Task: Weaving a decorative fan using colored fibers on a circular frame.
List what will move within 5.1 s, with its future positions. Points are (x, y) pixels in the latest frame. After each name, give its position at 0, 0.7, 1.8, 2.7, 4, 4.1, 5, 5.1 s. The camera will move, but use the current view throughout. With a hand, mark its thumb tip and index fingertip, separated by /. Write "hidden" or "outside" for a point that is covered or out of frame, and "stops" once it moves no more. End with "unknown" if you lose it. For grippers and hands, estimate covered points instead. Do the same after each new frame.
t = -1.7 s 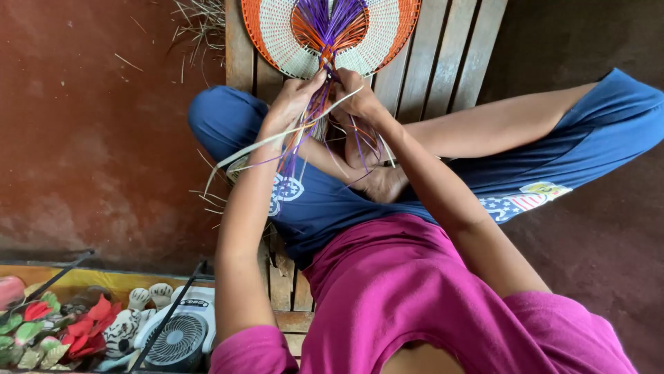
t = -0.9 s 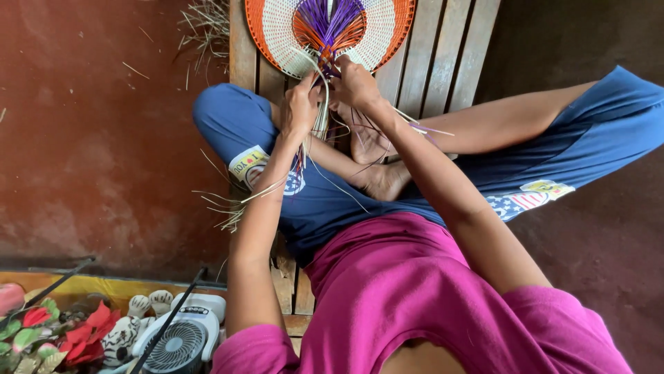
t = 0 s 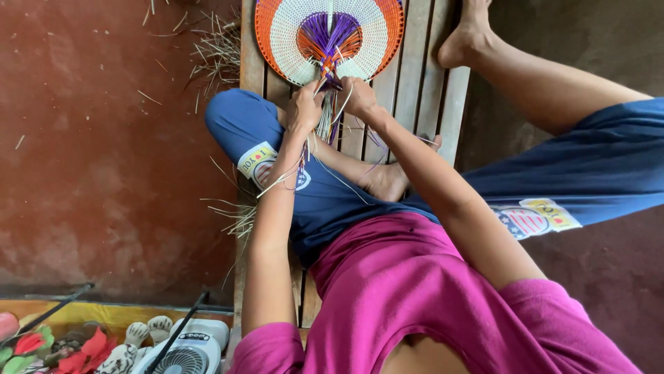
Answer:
round woven orange, white and purple fan: (329, 29) (331, 30) (331, 21) (341, 27) (339, 20) stops
left hand: (324, 92)/(322, 81) (324, 93)/(320, 93) (321, 74)/(322, 99) (324, 93)/(325, 99) (338, 75)/(336, 97) (330, 75)/(334, 95) (333, 88)/(331, 105) (333, 86)/(335, 102)
right hand: (337, 95)/(342, 90) (336, 96)/(338, 82) (336, 84)/(344, 69) (346, 93)/(338, 79) (350, 85)/(342, 72) (350, 85)/(342, 72) (349, 85)/(340, 79) (349, 86)/(340, 79)

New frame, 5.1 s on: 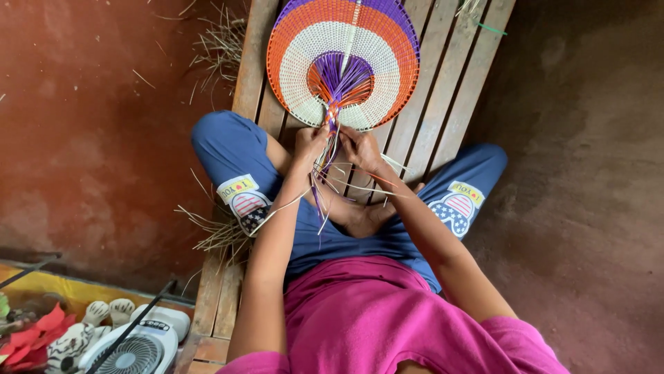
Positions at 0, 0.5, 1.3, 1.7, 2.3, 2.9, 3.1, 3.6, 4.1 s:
left hand: (328, 126)/(327, 141) (333, 129)/(330, 140) (334, 131)/(333, 139) (334, 129)/(330, 139) (334, 131)/(320, 144) (333, 127)/(335, 133) (336, 126)/(336, 131) (340, 127)/(335, 138) (340, 130)/(339, 134)
right hand: (341, 136)/(334, 127) (347, 151)/(342, 131) (339, 139)/(337, 137) (340, 141)/(344, 143) (326, 124)/(337, 131) (338, 141)/(344, 139) (341, 132)/(350, 131) (336, 103)/(337, 108) (348, 128)/(345, 123)

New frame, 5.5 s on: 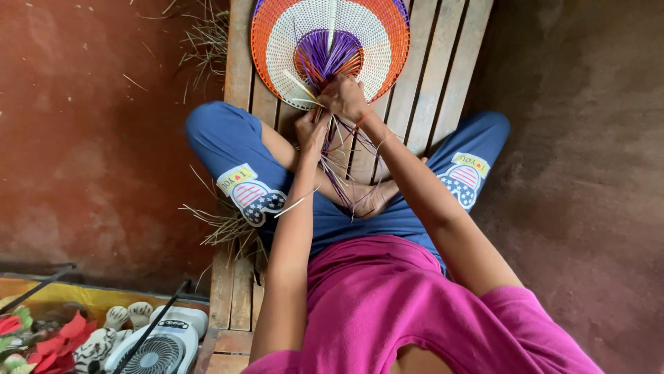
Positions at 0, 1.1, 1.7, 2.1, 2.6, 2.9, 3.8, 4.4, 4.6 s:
right hand: (318, 99)/(323, 98) (335, 114)/(335, 110) (338, 129)/(335, 136) (316, 149)/(313, 154) (342, 104)/(339, 103) (331, 95)/(335, 110) (338, 113)/(340, 117) (342, 121)/(345, 121) (340, 121)/(346, 122)

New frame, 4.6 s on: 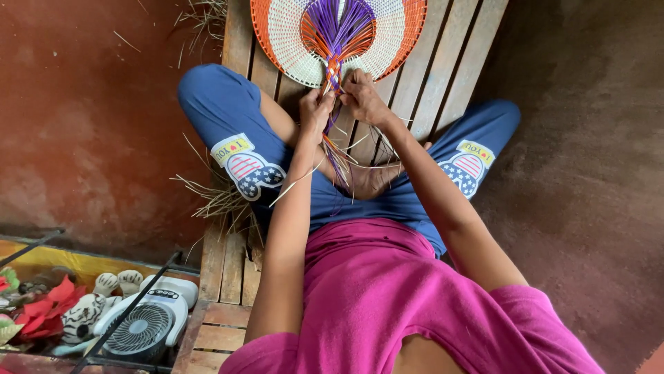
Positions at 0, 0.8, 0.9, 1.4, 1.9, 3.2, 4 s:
left hand: (332, 92)/(330, 102) (336, 92)/(335, 97) (338, 92)/(337, 96) (331, 92)/(333, 101) (327, 92)/(330, 97) (318, 80)/(322, 93) (312, 139)/(311, 124)
right hand: (343, 98)/(349, 99) (332, 101)/(351, 101) (336, 102)/(351, 97) (340, 93)/(340, 84) (337, 93)/(340, 88) (330, 86)/(340, 83) (326, 84)/(334, 82)

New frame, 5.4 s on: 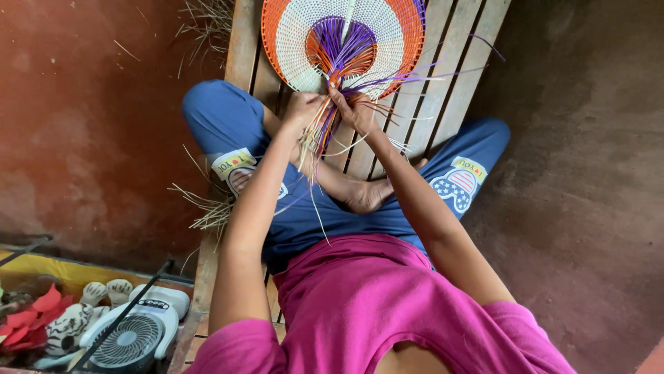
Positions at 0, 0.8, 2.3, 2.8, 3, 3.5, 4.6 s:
left hand: (323, 98)/(326, 98) (345, 127)/(344, 129) (329, 111)/(326, 121) (343, 89)/(338, 105) (342, 101)/(325, 101) (327, 118)/(321, 120) (334, 106)/(331, 118)
right hand: (329, 93)/(336, 107) (328, 110)/(331, 115) (343, 114)/(338, 118) stops

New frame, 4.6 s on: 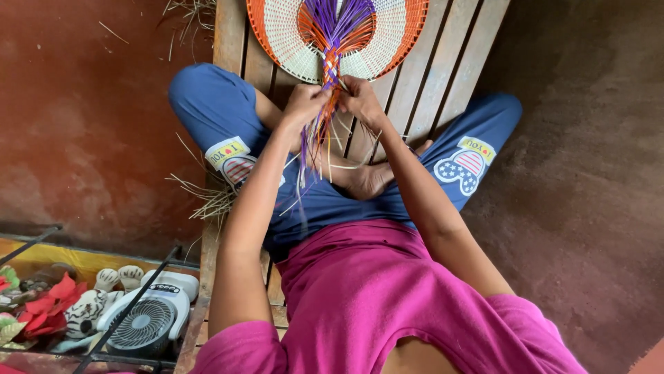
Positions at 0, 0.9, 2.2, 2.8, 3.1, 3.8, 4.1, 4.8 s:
round woven orange, white and purple fan: (337, 15) (347, 24) (340, 24) (343, 22) (344, 19) (340, 17) (329, 12) (330, 17)
left hand: (329, 87)/(326, 100) (321, 86)/(323, 94) (321, 86)/(320, 90) (325, 86)/(323, 79) (324, 90)/(324, 76) (327, 90)/(327, 88) (329, 84)/(320, 91) (330, 86)/(318, 94)
right hand: (338, 97)/(333, 98) (338, 96)/(334, 84) (347, 98)/(335, 82) (350, 87)/(338, 72) (348, 85)/(338, 71) (342, 85)/(337, 74) (347, 79)/(334, 71) (334, 89)/(333, 83)

